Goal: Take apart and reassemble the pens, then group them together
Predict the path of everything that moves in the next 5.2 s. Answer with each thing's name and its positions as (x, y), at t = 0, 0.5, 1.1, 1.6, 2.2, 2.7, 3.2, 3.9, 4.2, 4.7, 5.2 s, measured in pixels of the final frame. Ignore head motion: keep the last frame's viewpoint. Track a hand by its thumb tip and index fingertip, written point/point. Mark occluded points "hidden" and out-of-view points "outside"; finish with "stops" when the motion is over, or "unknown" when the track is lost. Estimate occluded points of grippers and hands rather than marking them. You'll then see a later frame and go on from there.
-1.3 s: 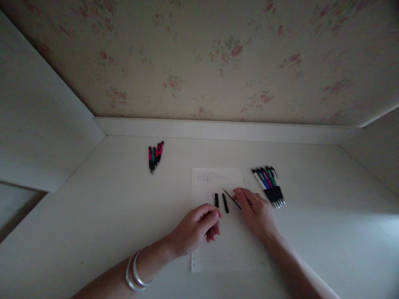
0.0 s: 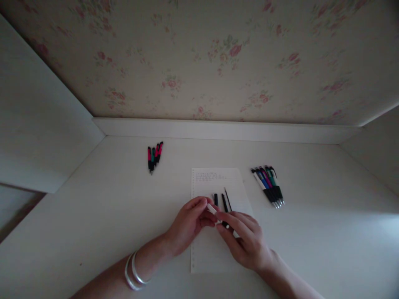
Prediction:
thin ink refill: (229, 203) (229, 203) (229, 203) (229, 203) (229, 203) (229, 203) (229, 203) (227, 203) (227, 202) (226, 193) (235, 205)
white pen barrel with black clip: (223, 220) (244, 206) (236, 208) (235, 200) stops
sheet of paper with writing: (223, 216) (217, 217) (215, 219) stops
left hand: (209, 199)/(213, 203) (215, 211)/(214, 212) (198, 201)/(208, 199) (201, 208)/(203, 196) (194, 193)/(194, 197) (194, 194)/(194, 197) (195, 197)/(196, 199) (203, 207)/(206, 205) (204, 208)/(206, 208) (199, 202)/(203, 201) (201, 204)/(204, 204)
right hand: (221, 226)/(215, 216) (235, 206)/(232, 198) (237, 198)/(234, 196) (238, 197)/(235, 193) (244, 190)/(252, 208) (241, 193)/(244, 208) (234, 200)/(232, 200) (227, 209)/(230, 217) (231, 213)/(228, 220) (224, 204)/(225, 213) (217, 207)/(216, 210)

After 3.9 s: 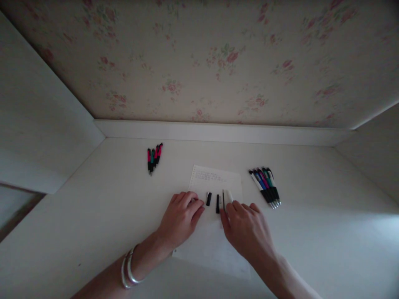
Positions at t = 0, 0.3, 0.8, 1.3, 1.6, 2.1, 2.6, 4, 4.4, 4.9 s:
thin ink refill: (224, 202) (224, 201) (223, 192) (231, 203) (228, 206) (231, 205) (227, 208) (248, 192) (241, 194) (249, 195)
white pen barrel with black clip: (229, 197) (229, 197) (229, 197) (229, 197) (229, 197) (229, 197) (229, 197) (229, 197) (222, 219) (217, 215)
left hand: (202, 207)/(205, 206) (203, 208)/(205, 209) (198, 202)/(201, 202) (199, 204)/(203, 205) (201, 208)/(204, 203) (205, 211)/(205, 210) (207, 215)/(204, 209) (226, 239)/(232, 222) (230, 249)/(228, 233) (212, 219)/(216, 217)
right hand: (225, 209)/(227, 217) (229, 214)/(226, 220) (221, 204)/(223, 214) (214, 207)/(214, 210) (213, 208)/(209, 211) (214, 206)/(210, 210) (212, 208)/(206, 212) (233, 191)/(232, 194) (228, 195)/(227, 196) (237, 195)/(235, 198)

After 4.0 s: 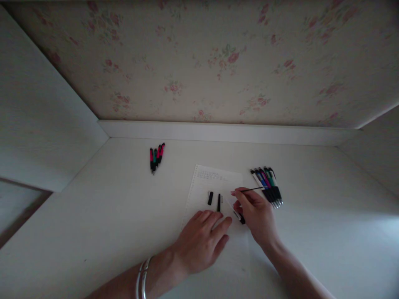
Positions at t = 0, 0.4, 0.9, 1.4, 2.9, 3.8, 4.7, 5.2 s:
thin ink refill: (249, 190) (242, 192) (250, 193) (250, 192) (236, 197) (232, 198) (220, 190) (220, 191)
white pen barrel with black clip: (236, 213) (223, 216) (218, 212) (219, 210) (218, 216) (216, 218) (212, 213) (211, 214)
left hand: (228, 237)/(233, 221) (232, 247)/(230, 232) (213, 218)/(217, 216) (212, 215)/(215, 213) (214, 214)/(215, 213) (216, 219)/(218, 211) (211, 211)/(217, 209) (212, 212)/(216, 209)
right hand: (235, 190)/(233, 193) (230, 194)/(229, 196) (238, 194)/(236, 197) (236, 195)/(235, 198) (233, 196)/(227, 202) (225, 202)/(224, 213) (217, 203)/(213, 195) (219, 203)/(216, 204)

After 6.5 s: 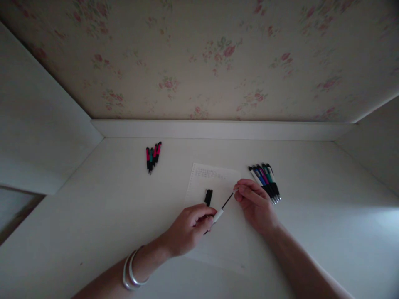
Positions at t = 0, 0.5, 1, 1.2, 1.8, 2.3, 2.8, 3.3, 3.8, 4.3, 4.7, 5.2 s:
small metal spring: (235, 190) (236, 192) hidden hidden hidden (229, 191) (229, 191) (228, 190) (228, 191) (230, 191) (231, 191) (225, 197)
left hand: (216, 219)/(221, 222) (215, 218)/(220, 221) (213, 215)/(219, 219) (212, 214)/(217, 219) (215, 214)/(219, 218) (213, 212)/(216, 210) (215, 219)/(213, 222) (222, 259)/(228, 222) (220, 252)/(227, 220) (218, 229)/(225, 220) (217, 226)/(222, 222) (215, 223)/(218, 220)
right hand: (241, 188)/(240, 183) (240, 188)/(239, 183) (238, 192)/(239, 189) (238, 192)/(239, 188) (233, 196)/(232, 190) (224, 197)/(223, 199) (224, 197)/(223, 201) (224, 197)/(223, 203) (224, 198)/(224, 201) (226, 196)/(226, 198) (227, 196)/(226, 198) (222, 201)/(219, 202)

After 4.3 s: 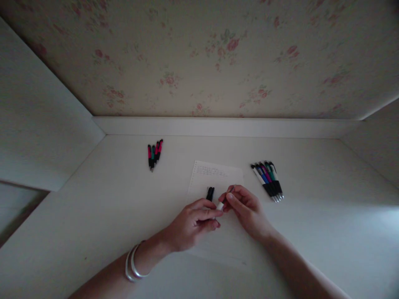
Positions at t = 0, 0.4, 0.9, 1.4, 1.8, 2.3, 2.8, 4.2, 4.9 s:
thin ink refill: (228, 194) (229, 193) (226, 197) (218, 203) (212, 200) (206, 192) (201, 192) (213, 200) (215, 204)
white pen barrel with black clip: (218, 209) (218, 209) (217, 210) (208, 210) (206, 208) (198, 215) (197, 215) (202, 213) hidden
black tapered pen tube: (212, 194) (212, 194) (212, 194) (212, 194) (212, 194) (211, 196) (212, 202) (226, 195) (227, 198)
small metal spring: (232, 188) (233, 188) (227, 195) (221, 201) (214, 197) (207, 193) (201, 190) hidden hidden
left hand: (219, 226)/(227, 218) (219, 223)/(224, 219) (217, 220)/(220, 218) (214, 214)/(217, 204) (209, 204)/(213, 211) (203, 200)/(207, 206) (201, 197)/(206, 196) (210, 203)/(215, 210) (214, 207)/(217, 215)
right hand: (228, 194)/(228, 196) (229, 193)/(228, 195) (223, 198)/(221, 200) (215, 209)/(214, 211) (210, 209)/(208, 211) (214, 197)/(212, 188) (214, 197)/(213, 192) (229, 195)/(232, 191) (229, 198)/(229, 188)

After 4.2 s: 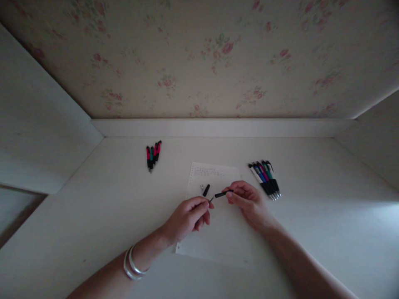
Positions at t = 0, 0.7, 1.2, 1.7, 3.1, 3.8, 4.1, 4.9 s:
black tapered pen tube: (224, 194) (224, 197) (223, 194) (222, 196) (217, 205) (218, 206) (216, 204) (215, 204)
left hand: (209, 203)/(213, 210) (212, 206)/(215, 215) (212, 207)/(215, 214) (213, 207)/(216, 215) (218, 214)/(221, 216) (217, 214)/(219, 221) (211, 205)/(217, 223) (210, 205)/(214, 226)
right hand: (227, 194)/(230, 190) (227, 197)/(227, 187) (225, 195)/(224, 180) (225, 197)/(223, 181) (217, 208)/(219, 203) (214, 210)/(217, 211) (218, 205)/(217, 212) (218, 208)/(211, 201)

